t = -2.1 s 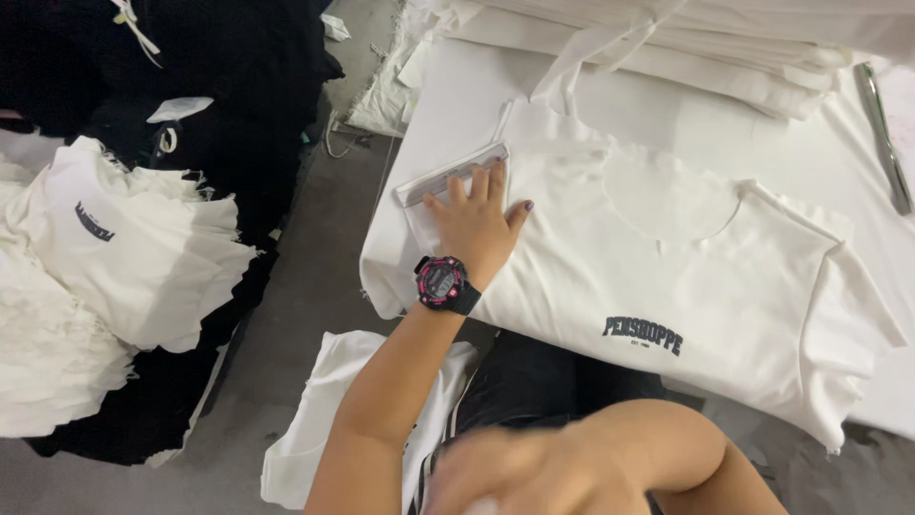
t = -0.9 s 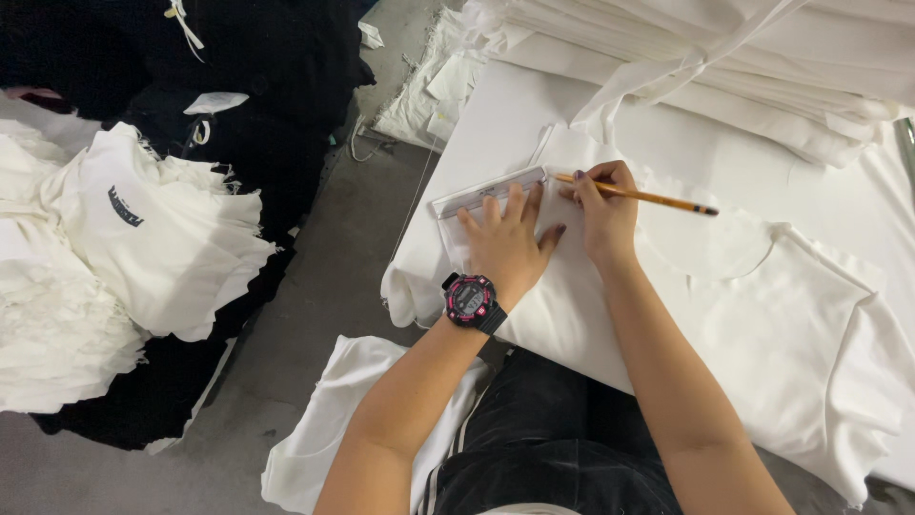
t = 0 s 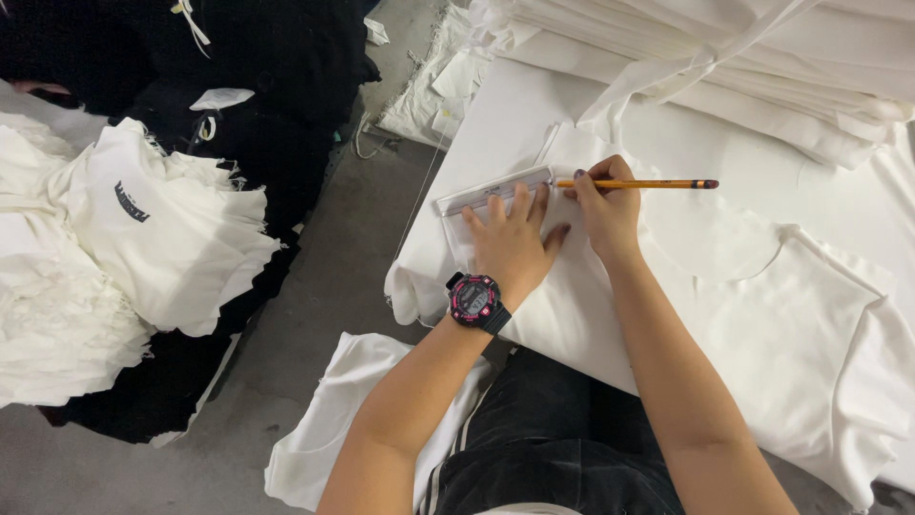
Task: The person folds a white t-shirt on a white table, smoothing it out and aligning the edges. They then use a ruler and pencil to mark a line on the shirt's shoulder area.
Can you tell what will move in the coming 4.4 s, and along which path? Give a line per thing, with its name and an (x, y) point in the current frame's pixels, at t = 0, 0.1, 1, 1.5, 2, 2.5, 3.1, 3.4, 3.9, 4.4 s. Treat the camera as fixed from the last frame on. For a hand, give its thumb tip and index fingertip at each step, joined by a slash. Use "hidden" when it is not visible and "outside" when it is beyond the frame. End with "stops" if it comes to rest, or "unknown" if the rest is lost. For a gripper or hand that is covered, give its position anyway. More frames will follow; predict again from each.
yellow pencil: (636, 183) (635, 181) (508, 169) (486, 175) (510, 197) (882, 399) outside outside outside outside
small clear ruler: (493, 190) (493, 190) (493, 190) (493, 190) (492, 200) (515, 177) outside outside stops
white t-shirt with black logo: (693, 312) (693, 312) (693, 312) (693, 312) (693, 312) (693, 312) (693, 312) (693, 312) (672, 293) (670, 296)
left hand: (567, 235)/(542, 197) (567, 236)/(542, 196) (547, 233)/(531, 219) (542, 230)/(534, 202) (551, 212)/(550, 225) (503, 190)/(492, 177) (819, 343)/(831, 333) (912, 302)/(906, 292) (889, 300)/(871, 290) (866, 350)/(862, 327)
right hand: (580, 179)/(586, 182) (580, 179)/(586, 182) (463, 215)/(457, 205) (456, 217)/(456, 210) (473, 234)/(463, 229) (819, 348)/(788, 365) outside outside outside outside

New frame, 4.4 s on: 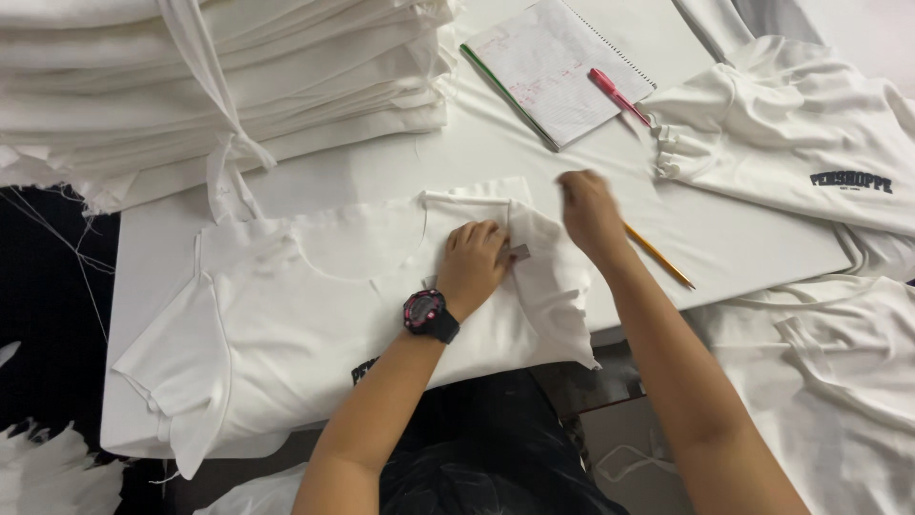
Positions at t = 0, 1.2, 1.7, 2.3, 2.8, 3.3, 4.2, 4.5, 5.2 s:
left hand: (520, 258)/(512, 241) (518, 257)/(514, 239) (519, 256)/(517, 219) (471, 248)/(456, 255) (461, 209)/(456, 214) (443, 222)/(433, 196) (525, 239)/(524, 221) (522, 242)/(516, 215) (517, 243)/(518, 230)
right hand: (562, 188)/(552, 178) (526, 210)/(534, 198) (547, 218)/(543, 195) (528, 237)/(515, 219) (527, 242)/(520, 213) (528, 243)/(518, 214) (510, 214)/(507, 212) (505, 219)/(515, 214) (517, 211)/(538, 204)

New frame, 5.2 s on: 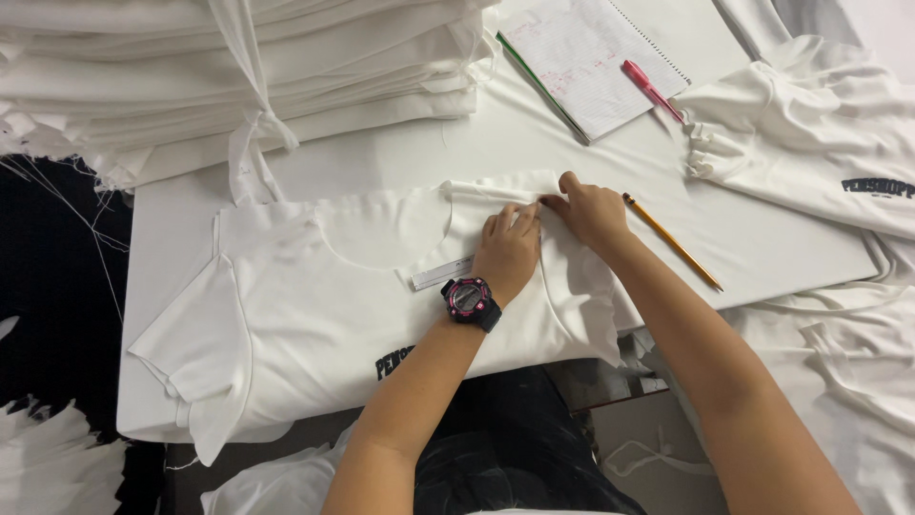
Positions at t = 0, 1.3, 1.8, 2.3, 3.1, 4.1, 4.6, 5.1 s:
yellow pencil: (672, 242) (672, 242) (672, 242) (672, 242) (672, 242) (667, 236) (723, 221) (607, 198)
small clear ruler: (462, 267) (464, 268) (542, 272) (595, 229) (578, 217) stops
left hand: (544, 236)/(545, 223) (440, 281)/(431, 267) (531, 276)/(528, 275) (550, 278)/(542, 249) (571, 260)/(563, 225) (570, 258)/(571, 228) stops
right hand: (542, 202)/(563, 197) (594, 242)/(600, 201) (563, 287)/(567, 253) (595, 238)/(582, 222) (581, 231)/(572, 219) (675, 251)/(675, 242) (701, 207)/(669, 213) (553, 209)/(563, 207)

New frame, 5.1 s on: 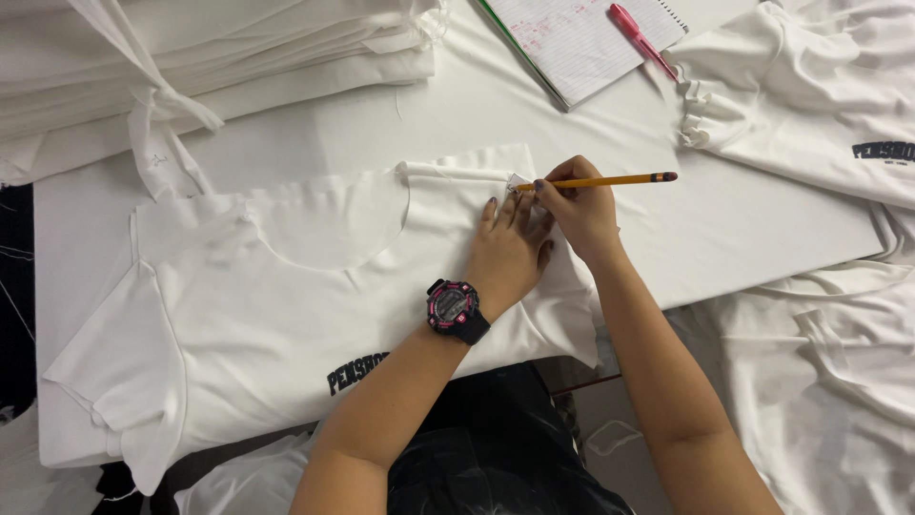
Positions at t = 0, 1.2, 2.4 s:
yellow pencil: (596, 182) (698, 217) (715, 236)
right hand: (535, 193)/(547, 190) (617, 215)/(629, 224) (644, 230)/(653, 234)

